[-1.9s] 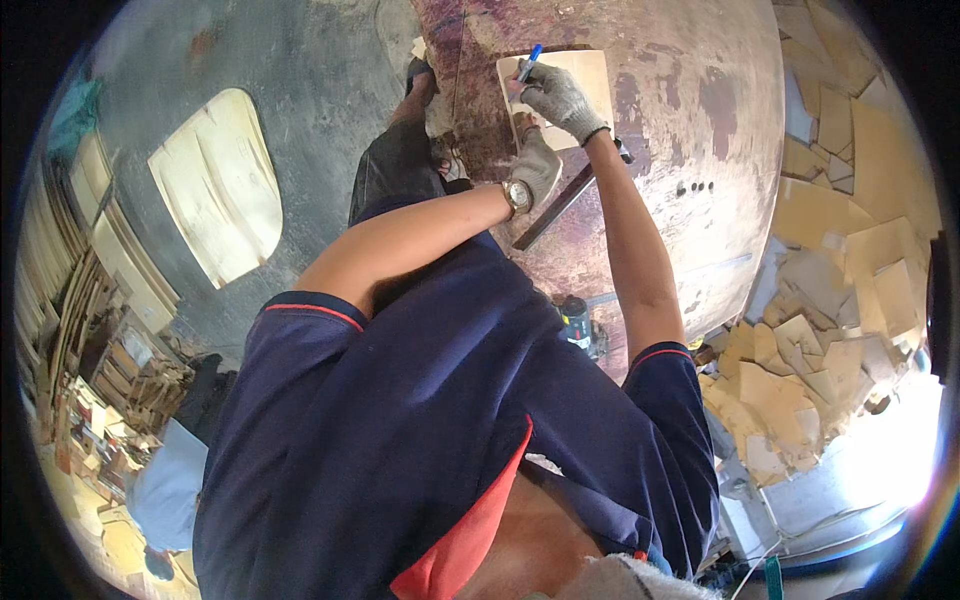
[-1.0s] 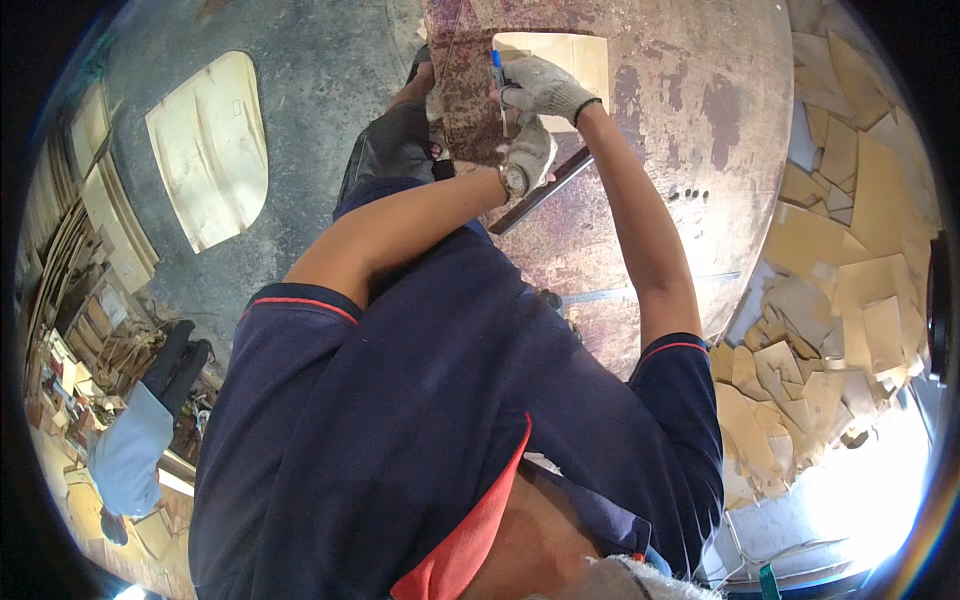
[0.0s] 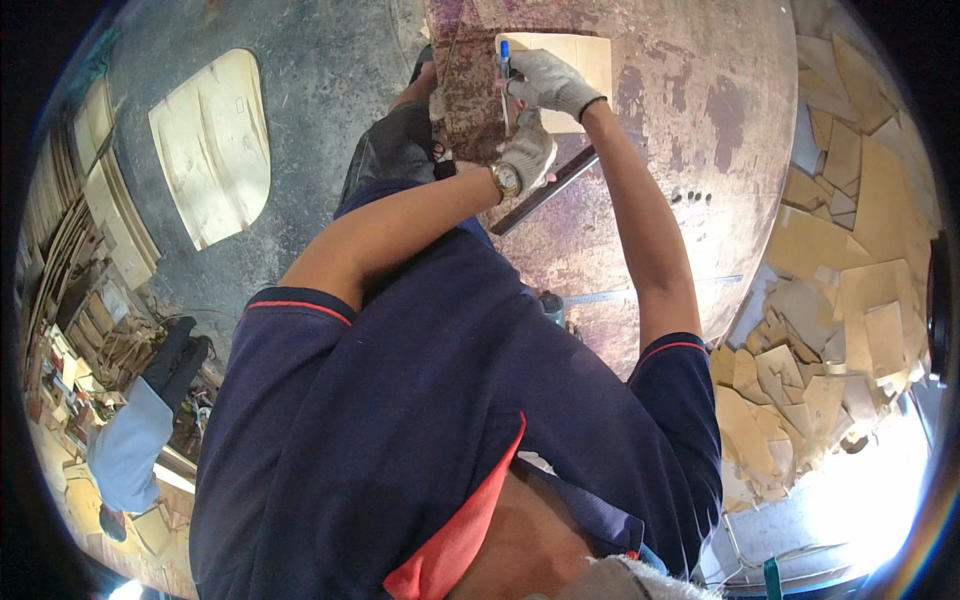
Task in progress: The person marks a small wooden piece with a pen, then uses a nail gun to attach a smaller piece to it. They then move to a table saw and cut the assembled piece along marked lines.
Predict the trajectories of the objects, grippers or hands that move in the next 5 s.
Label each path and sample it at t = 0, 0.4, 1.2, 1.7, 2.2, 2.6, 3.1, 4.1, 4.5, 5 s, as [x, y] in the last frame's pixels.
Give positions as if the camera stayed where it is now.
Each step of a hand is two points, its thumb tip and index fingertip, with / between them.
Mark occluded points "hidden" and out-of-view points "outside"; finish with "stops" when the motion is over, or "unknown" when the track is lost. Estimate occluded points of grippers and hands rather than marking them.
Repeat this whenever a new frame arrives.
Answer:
blue-capped pen: [506, 66] [513, 28] [527, 20] [549, 29] [567, 37] [565, 38] [554, 80] [555, 69] [562, 103] [574, 98]
L-shaped brown template: [519, 109] [522, 91] [522, 90] [518, 85] [518, 81] [516, 78] [513, 77] stops
left hand: [549, 189]/[530, 146] [549, 167]/[523, 124] [543, 176]/[518, 149] [532, 165]/[508, 144] [520, 156]/[508, 143] [516, 153]/[509, 138] [509, 138]/[503, 131] [509, 138]/[500, 127] [510, 142]/[506, 131] [524, 127]/[517, 123]
right hand: [494, 84]/[511, 77] [500, 48]/[505, 41] [504, 36]/[513, 35] [523, 38]/[531, 40] [537, 44]/[540, 42] [538, 41]/[539, 44] [535, 77]/[539, 68] [538, 63]/[544, 57] [546, 101]/[546, 94] [555, 104]/[560, 104]

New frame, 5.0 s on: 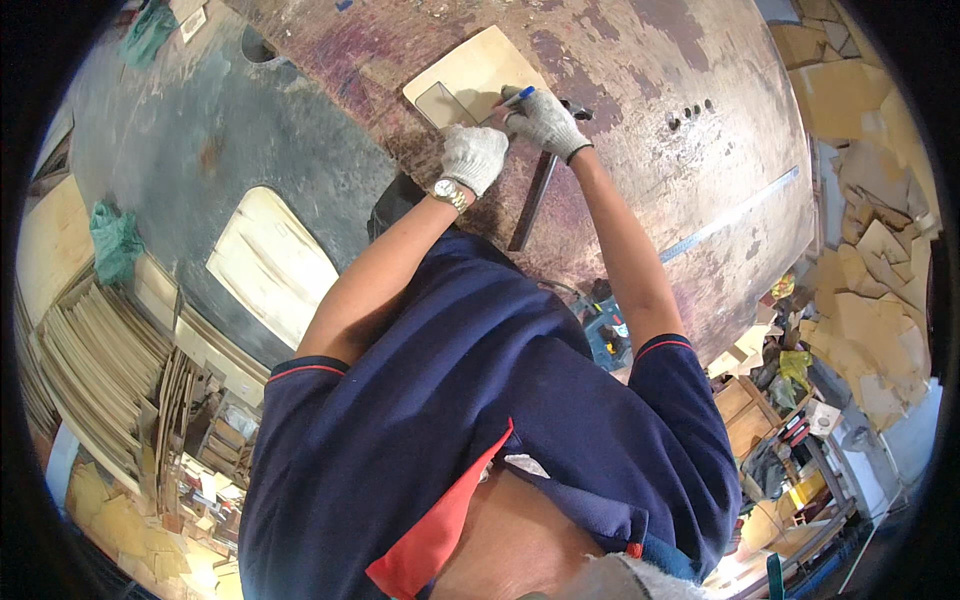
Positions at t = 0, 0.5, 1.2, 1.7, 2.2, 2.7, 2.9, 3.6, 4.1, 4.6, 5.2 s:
blue-capped pen: [513, 99] [539, 84] [543, 107] [567, 142] [519, 214] [470, 199] [464, 191] [463, 187] stops
L-shaped brown template: [453, 115] [449, 117] [444, 113] [442, 109] [470, 131] [472, 135] [474, 137] [476, 135] [476, 137] [474, 137] [472, 130]
left hand: [495, 148]/[488, 148] [503, 149]/[489, 146] [502, 145]/[486, 140] [499, 132]/[487, 128] [501, 123]/[488, 108] [503, 126]/[485, 115] [503, 127]/[487, 117] [509, 134]/[488, 127] [509, 135]/[489, 126] [511, 133]/[491, 126] [515, 120]/[501, 110]
right hand: [499, 115]/[507, 111] [525, 98]/[527, 93] [532, 115]/[529, 102] [548, 143]/[552, 134] [504, 193]/[508, 190] [472, 175]/[475, 175] [467, 172]/[472, 173] [469, 169]/[472, 171] [470, 169]/[472, 171] [465, 169]/[467, 172] [475, 166]/[476, 174]

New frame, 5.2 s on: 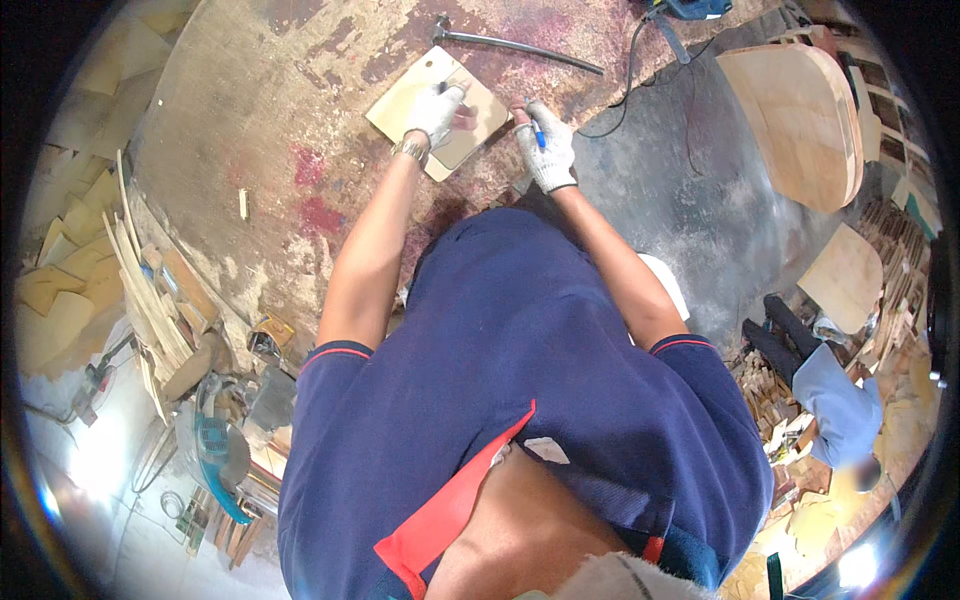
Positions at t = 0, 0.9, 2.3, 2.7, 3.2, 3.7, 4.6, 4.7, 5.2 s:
blue-capped pen: [537, 133] [585, 105] [556, 115] [462, 168] [461, 164] [516, 110] [499, 146] stops
square plywood board: [438, 112] [461, 151] [428, 120] stops
L-shaped brown template: [477, 120] [543, 104] [509, 98] [450, 140] [449, 140] [469, 132] [460, 141] stops
left hand: [461, 83]/[453, 96] [447, 176]/[424, 179] [384, 187]/[388, 183] [431, 171]/[422, 162] [419, 169]/[409, 162] [426, 175]/[402, 156] stops
right hand: [513, 116]/[522, 114] [560, 97]/[572, 83] [531, 102]/[532, 95] [467, 175]/[454, 165] [462, 169]/[451, 157] [496, 117]/[496, 108] [482, 156]/[485, 134] [484, 157]/[487, 136] [481, 152]/[483, 128]

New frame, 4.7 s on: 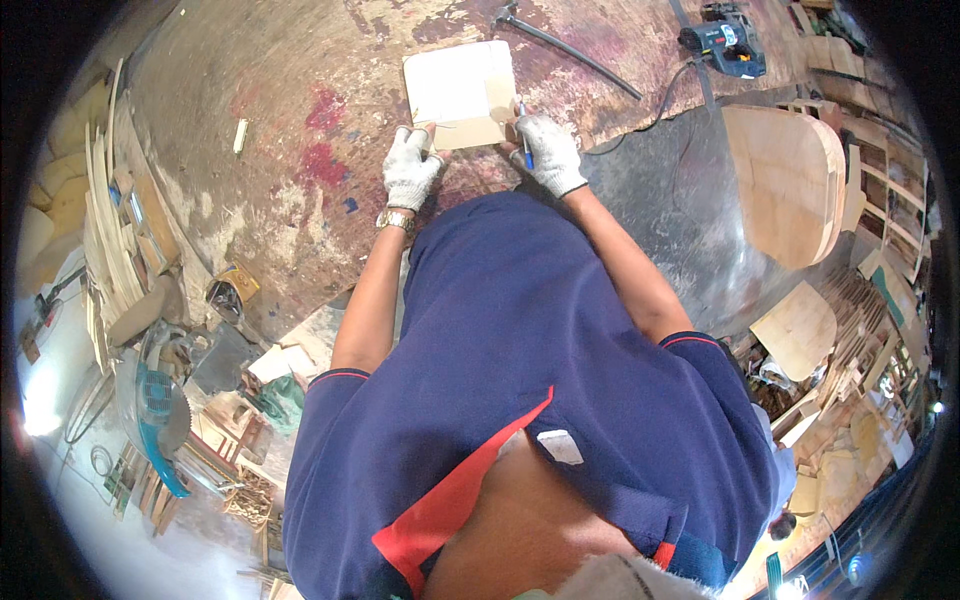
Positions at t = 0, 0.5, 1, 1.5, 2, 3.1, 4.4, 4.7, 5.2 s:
right hand: [506, 145]/[515, 126] [505, 140]/[514, 118] [504, 125]/[510, 103] [505, 123]/[508, 102] [509, 124]/[512, 100] [495, 143]/[508, 104] stops

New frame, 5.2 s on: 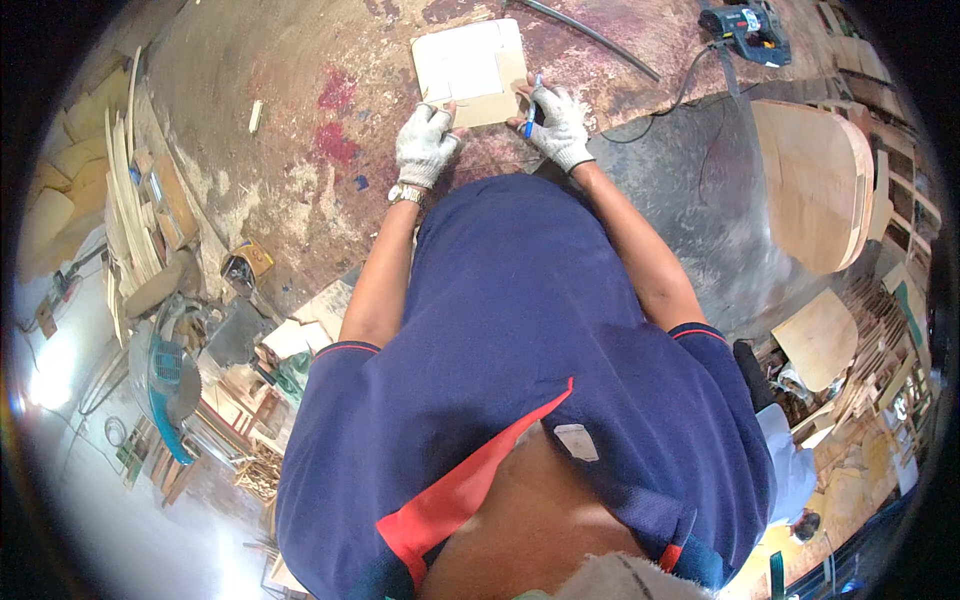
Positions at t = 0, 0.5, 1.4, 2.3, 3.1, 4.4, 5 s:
blue-capped pen: [531, 114] [526, 114] [559, 121] [536, 140] [552, 135] [547, 140] [572, 128]
L-shaped brown template: [498, 102] [492, 101] [505, 96] [507, 92] stops
left hand: [463, 133]/[452, 104] [461, 133]/[449, 108] [479, 129]/[510, 100] [484, 129]/[510, 99] [509, 119]/[501, 113] stops
right hand: [510, 122]/[520, 87] [508, 123]/[516, 89] [546, 111]/[555, 98] [533, 139]/[531, 118] [537, 122]/[541, 116] [529, 131]/[537, 127] [549, 117]/[552, 113]

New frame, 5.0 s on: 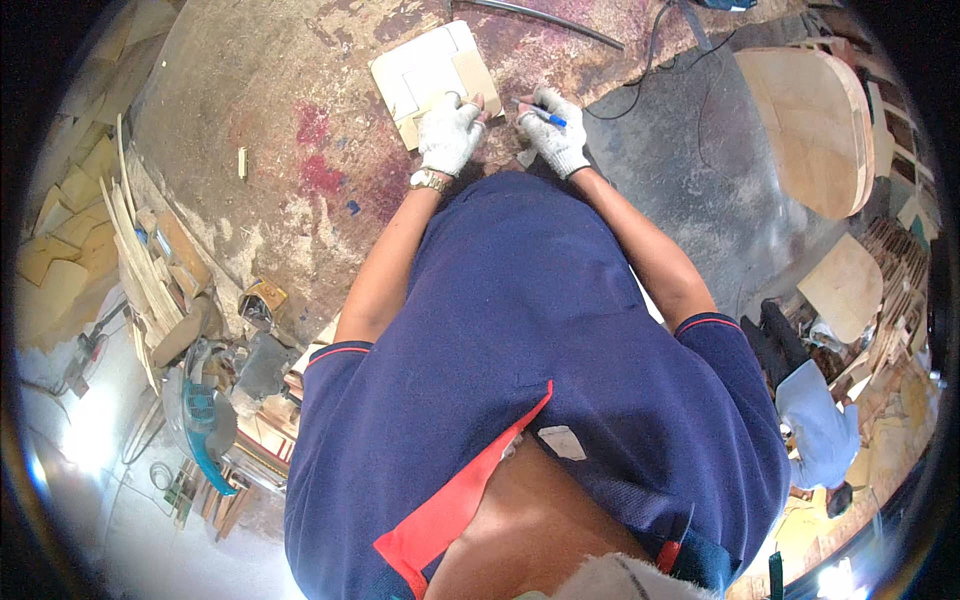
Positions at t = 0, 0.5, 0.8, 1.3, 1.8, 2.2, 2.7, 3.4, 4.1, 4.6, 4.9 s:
blue-capped pen: [546, 115] [498, 55] [490, 54] [465, 38] [462, 38] [463, 38] [485, 33] [432, 84] [424, 93] [461, 72] [450, 73]
L-shaped brown template: [478, 87] [476, 92] [473, 90] [461, 100] [458, 100] [456, 100] [459, 99] [450, 117] stops
left hand: [487, 115]/[477, 113] [482, 114]/[476, 109] [476, 110]/[472, 102] [480, 92]/[477, 99] [481, 91]/[477, 98] [481, 90]/[480, 96] [482, 79]/[475, 93] [500, 105]/[498, 112] [499, 102]/[499, 108] stops
right hand: [520, 109]/[523, 105] [481, 63]/[478, 52] [478, 63]/[474, 54] [461, 50]/[452, 48] [458, 52]/[451, 49] [457, 51]/[452, 49] [478, 43]/[476, 40] [433, 99]/[421, 98] [428, 99]/[418, 103] [468, 81]/[458, 84] [464, 84]/[458, 82]

